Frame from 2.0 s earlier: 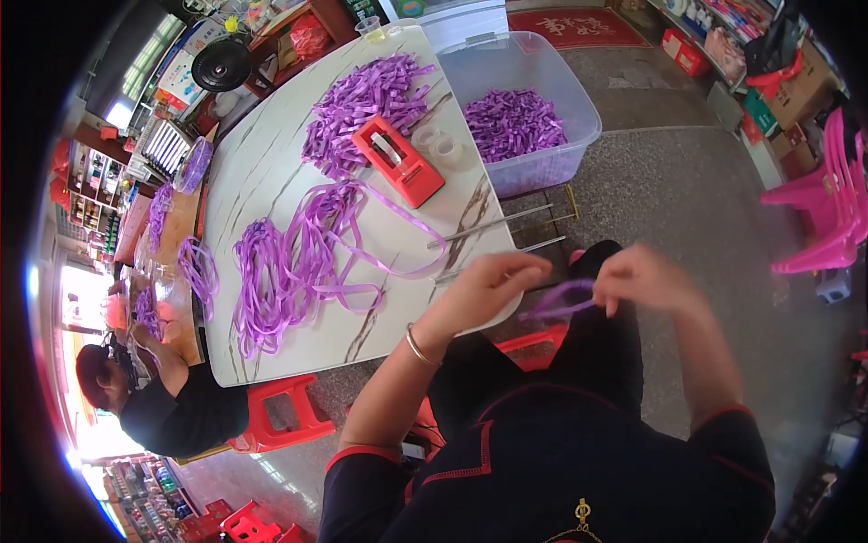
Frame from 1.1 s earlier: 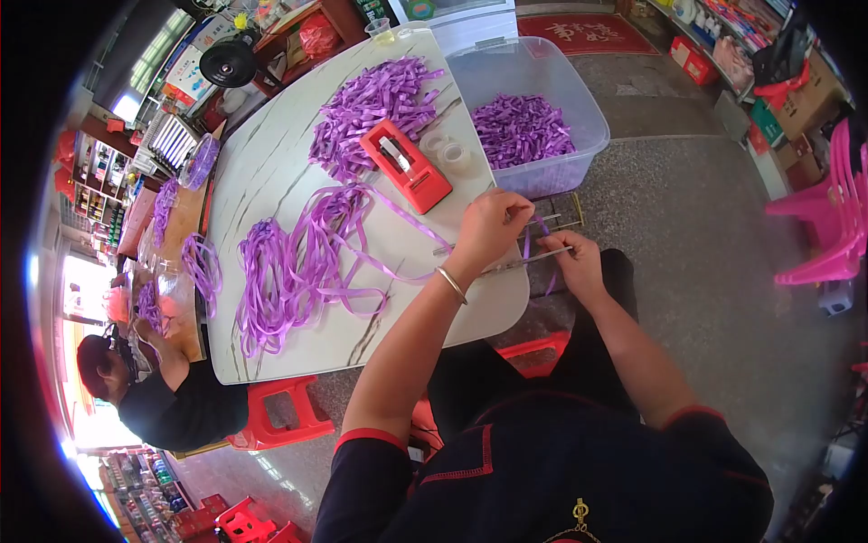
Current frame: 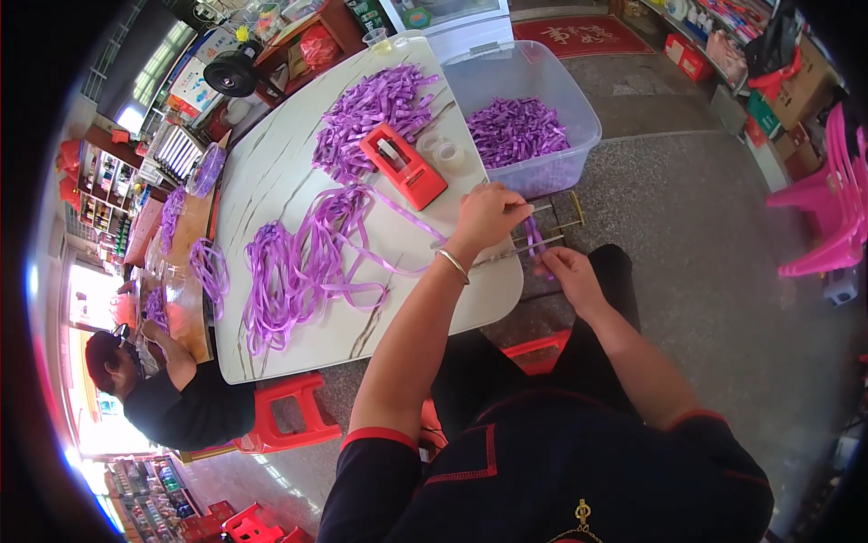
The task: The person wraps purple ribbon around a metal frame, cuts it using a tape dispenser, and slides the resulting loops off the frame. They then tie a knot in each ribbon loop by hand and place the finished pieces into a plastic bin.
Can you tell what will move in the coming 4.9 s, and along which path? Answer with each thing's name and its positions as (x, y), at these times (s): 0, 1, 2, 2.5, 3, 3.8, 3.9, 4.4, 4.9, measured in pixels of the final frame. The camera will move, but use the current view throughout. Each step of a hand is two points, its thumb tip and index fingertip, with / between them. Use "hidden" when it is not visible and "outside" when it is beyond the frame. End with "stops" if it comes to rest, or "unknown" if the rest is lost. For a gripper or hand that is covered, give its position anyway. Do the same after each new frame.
purple ribbon loop: (534, 239) (561, 306) (569, 314) (528, 157) (522, 196) (547, 274) (547, 272) (530, 207) (526, 215)
left hand: (527, 211)/(518, 211) (525, 203)/(514, 202) (525, 204)/(512, 201) (527, 216)/(520, 216) (515, 205)/(509, 209) (530, 235)/(521, 215) (531, 235)/(520, 215) (513, 205)/(505, 203) (512, 204)/(506, 200)
right hand: (545, 256)/(536, 261) (588, 414)/(585, 409) (603, 427)/(597, 414) (526, 71)/(499, 86) (502, 137)/(495, 148) (572, 347)/(566, 343) (579, 344)/(570, 341) (531, 163)/(515, 168) (521, 173)/(518, 187)

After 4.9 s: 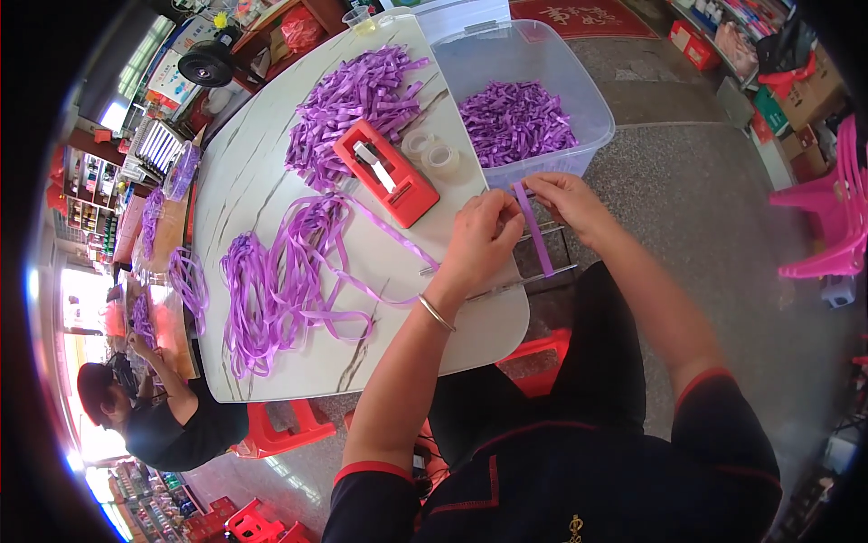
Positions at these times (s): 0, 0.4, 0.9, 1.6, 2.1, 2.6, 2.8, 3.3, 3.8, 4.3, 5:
purple ribbon loop: (534, 231) (542, 254) stops
left hand: (518, 219)/(511, 213) (528, 234)/(526, 226) (537, 255)/(525, 233) (537, 255)/(524, 233) (536, 251)/(522, 230) (535, 248)/(525, 227) (536, 248)/(524, 228) (537, 250)/(523, 229) (535, 248)/(523, 227) (534, 241)/(524, 221) (527, 290)/(549, 281)
right hand: (529, 180)/(525, 196) (540, 228)/(531, 233) (546, 277)/(544, 278) (545, 280)/(546, 281) (538, 274)/(540, 270) (541, 265)/(532, 263) (543, 263)/(533, 267) (541, 274)/(531, 278) (539, 278)/(538, 280) (540, 279)/(544, 282) (546, 276)/(548, 277)

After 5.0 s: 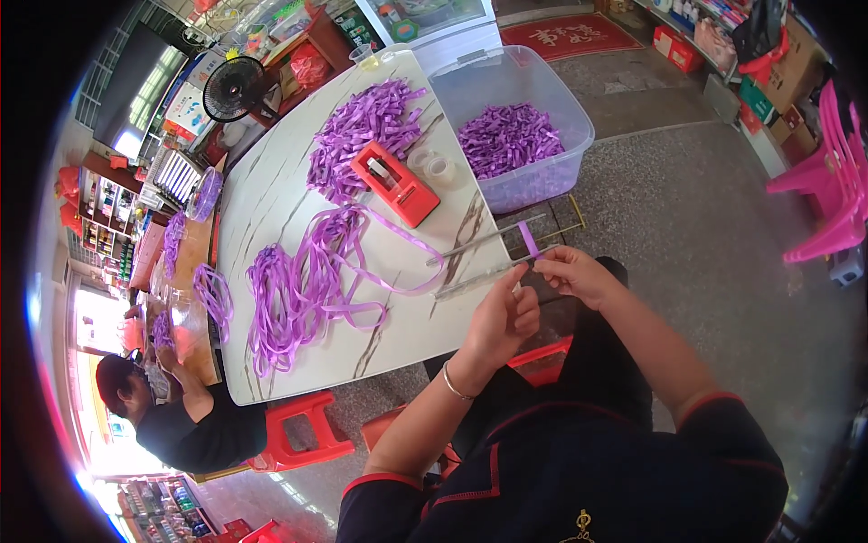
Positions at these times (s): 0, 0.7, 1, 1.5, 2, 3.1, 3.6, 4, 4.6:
piece of clear tape: hidden hidden hidden (391, 173) (406, 199) (526, 232) hidden hidden hidden
left hand: (517, 271)/(537, 265) (514, 270)/(534, 270) (514, 278)/(534, 264) (526, 288)/(532, 266) (526, 285)/(531, 266) (523, 281)/(535, 263) (522, 283)/(536, 262) (521, 288)/(537, 260) (520, 291)/(546, 262)
right hand: (536, 263)/(539, 265) (538, 262)/(540, 270) (537, 224)/(545, 246) (394, 179)/(409, 186) (404, 192)/(413, 193) (529, 230)/(538, 227) (538, 243)/(543, 230) (536, 235)/(537, 198) (530, 245)/(511, 250)

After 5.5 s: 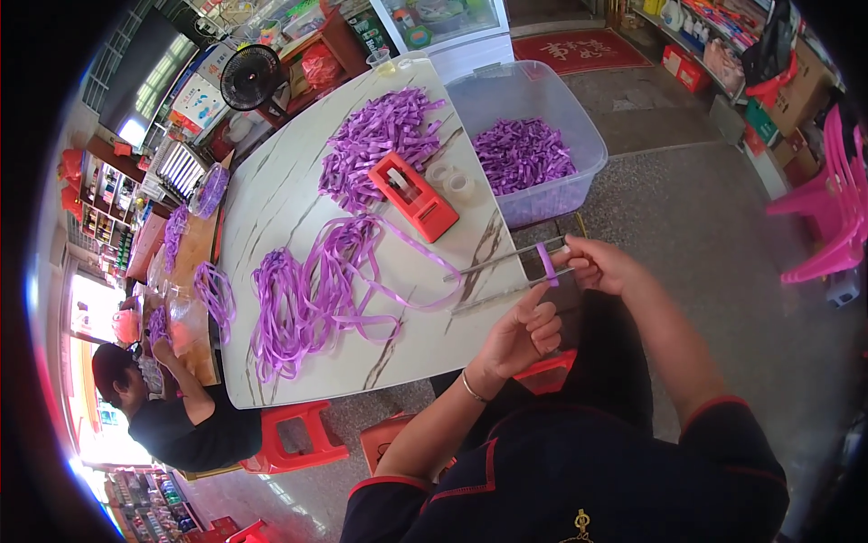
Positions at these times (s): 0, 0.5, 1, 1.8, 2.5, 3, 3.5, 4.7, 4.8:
purple ribbon loop: (547, 263) (546, 264) (545, 265) (547, 265) (546, 264) (543, 266) (598, 250) hidden hidden
left hand: (534, 312)/(554, 281) (534, 312)/(551, 282) (534, 315)/(554, 279) (537, 313)/(551, 283) (534, 314)/(555, 282) (532, 310)/(550, 286) (544, 295)/(574, 285) (342, 186)/(336, 179) (351, 209)/(349, 201)
right hand: (565, 243)/(550, 259) (559, 256)/(551, 265) (541, 268)/(532, 275) (566, 245)/(570, 258) (547, 261)/(544, 266) (546, 256)/(526, 260) (595, 236)/(581, 248) (490, 325)/(492, 321) (490, 325)/(492, 321)

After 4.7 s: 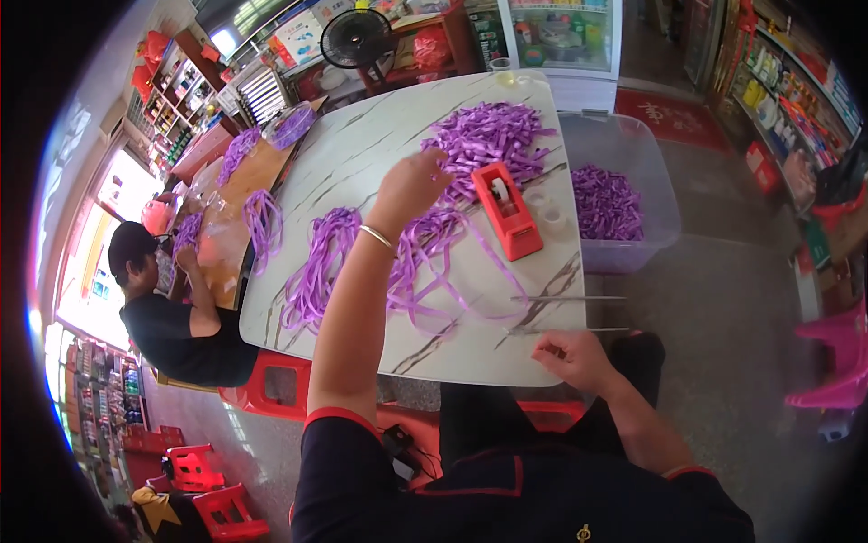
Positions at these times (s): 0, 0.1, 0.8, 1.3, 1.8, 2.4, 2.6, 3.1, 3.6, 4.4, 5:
purple ribbon loop: (496, 262) (496, 262) (504, 267) (593, 407) (644, 347) (636, 337) (612, 322) (597, 351) (617, 345) (627, 361) (583, 385)
left hand: (446, 176)/(441, 167) (445, 200)/(443, 192) (471, 210)/(466, 208) (581, 315)/(590, 325) (632, 346)/(645, 362) (642, 336)/(649, 345) (632, 317)/(640, 325) (597, 281)/(612, 294) (549, 287)/(560, 305) (571, 365)/(569, 380) (584, 383)/(581, 392)
right hand: (538, 355)/(540, 353) (539, 355)/(541, 352) (559, 329)/(562, 307) (621, 327)/(617, 317) (662, 348)/(661, 337) (660, 350)/(657, 333) (619, 360)/(610, 344) (602, 408)/(586, 421) (640, 407)/(639, 401) (690, 380)/(701, 355) (605, 395)/(604, 396)

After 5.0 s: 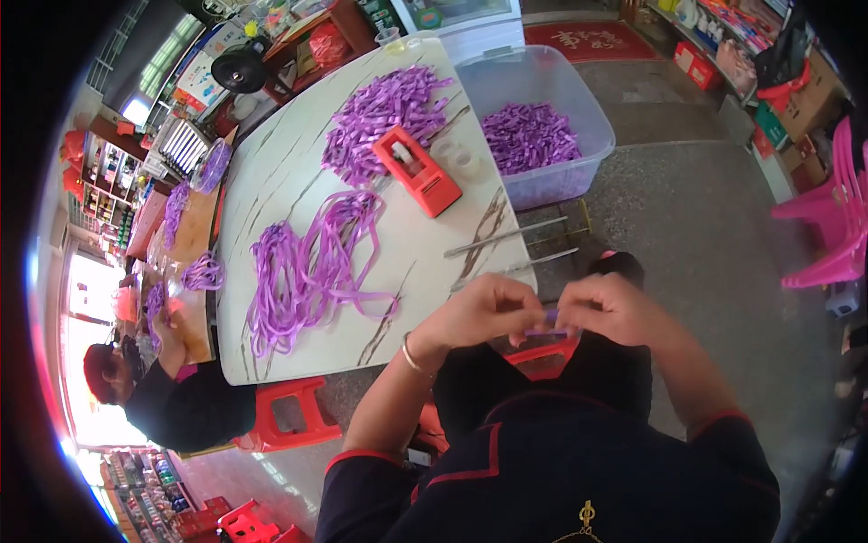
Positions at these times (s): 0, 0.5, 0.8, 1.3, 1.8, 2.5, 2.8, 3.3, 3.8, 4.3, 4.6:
purple ribbon loop: (551, 320) (604, 277) (570, 223) (548, 236) (563, 294) (569, 316) (567, 316) (594, 312) (527, 168) (543, 236) (544, 256)
left hand: (538, 318)/(538, 329) (508, 237)/(514, 229) (516, 210)/(517, 205) (536, 222)/(530, 218) (539, 221)/(527, 216) (537, 216)/(528, 210) (536, 215)/(527, 210) (538, 219)/(528, 213) (534, 229)/(528, 227) (535, 217)/(531, 219) (536, 228)/(529, 225)
right hand: (564, 325)/(565, 327) (610, 259)/(603, 269) (570, 231)/(563, 240) (552, 247)/(544, 257) (586, 365)/(577, 374) (593, 413)/(583, 418) (590, 414)/(578, 419) (636, 414)/(622, 404) (504, 87)/(488, 102) (522, 190)/(517, 201) (550, 288)/(544, 297)

